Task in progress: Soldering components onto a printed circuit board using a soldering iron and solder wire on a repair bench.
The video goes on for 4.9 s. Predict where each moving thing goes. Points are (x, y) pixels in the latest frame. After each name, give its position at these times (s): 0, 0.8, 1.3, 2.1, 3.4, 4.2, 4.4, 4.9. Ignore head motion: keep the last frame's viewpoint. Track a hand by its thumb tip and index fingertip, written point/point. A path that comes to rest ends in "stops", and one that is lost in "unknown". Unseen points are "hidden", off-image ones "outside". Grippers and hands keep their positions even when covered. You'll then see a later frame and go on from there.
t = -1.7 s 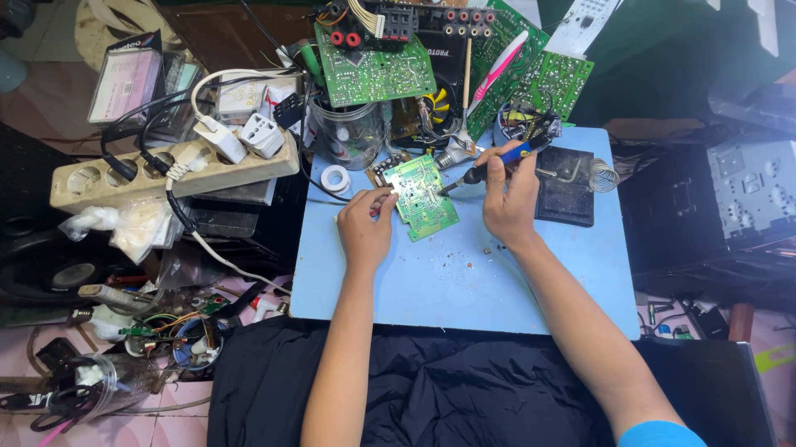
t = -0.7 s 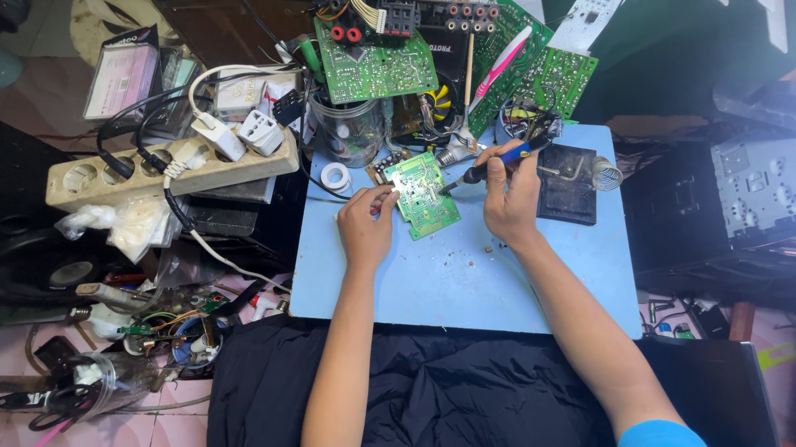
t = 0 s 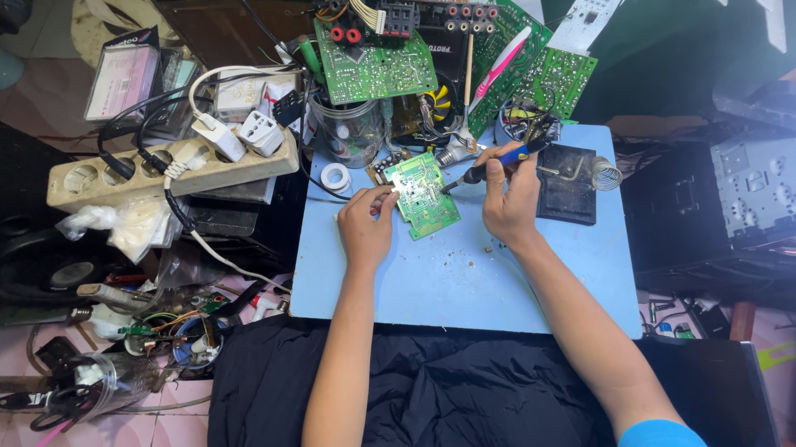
right hand: (496, 157)/(497, 156) (492, 159)/(495, 157) (491, 160)/(493, 159) (489, 163)/(491, 159) (484, 164)/(489, 160) stops

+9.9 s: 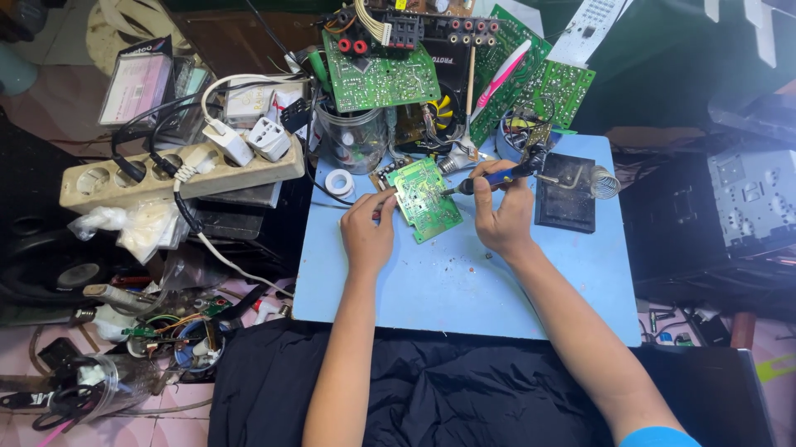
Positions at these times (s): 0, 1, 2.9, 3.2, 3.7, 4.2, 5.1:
left hand: (392, 197)/(393, 191) (389, 200)/(394, 193) (408, 206)/(391, 191) stops

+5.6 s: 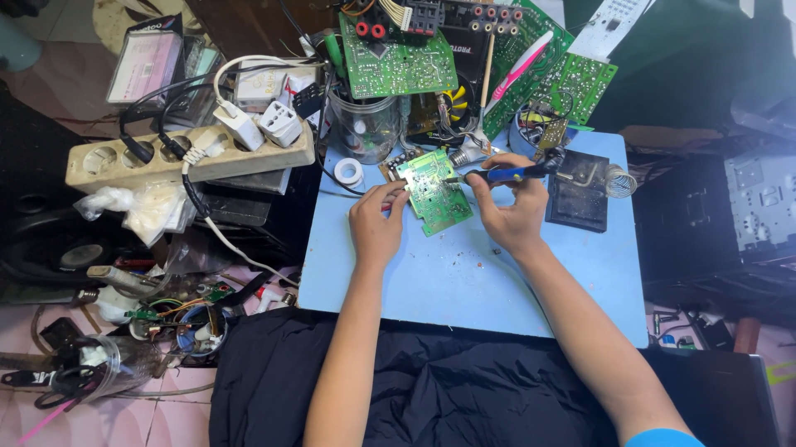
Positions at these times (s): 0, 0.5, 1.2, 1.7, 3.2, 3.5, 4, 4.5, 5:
blue and black soldering iron: (502, 176) (483, 179) stops
left hand: (408, 192)/(404, 184) (406, 191)/(404, 186) (407, 193)/(403, 185) (407, 194)/(403, 186) (426, 208)/(404, 187) stops
right hand: (472, 173)/(493, 165) (466, 179)/(478, 173) stops

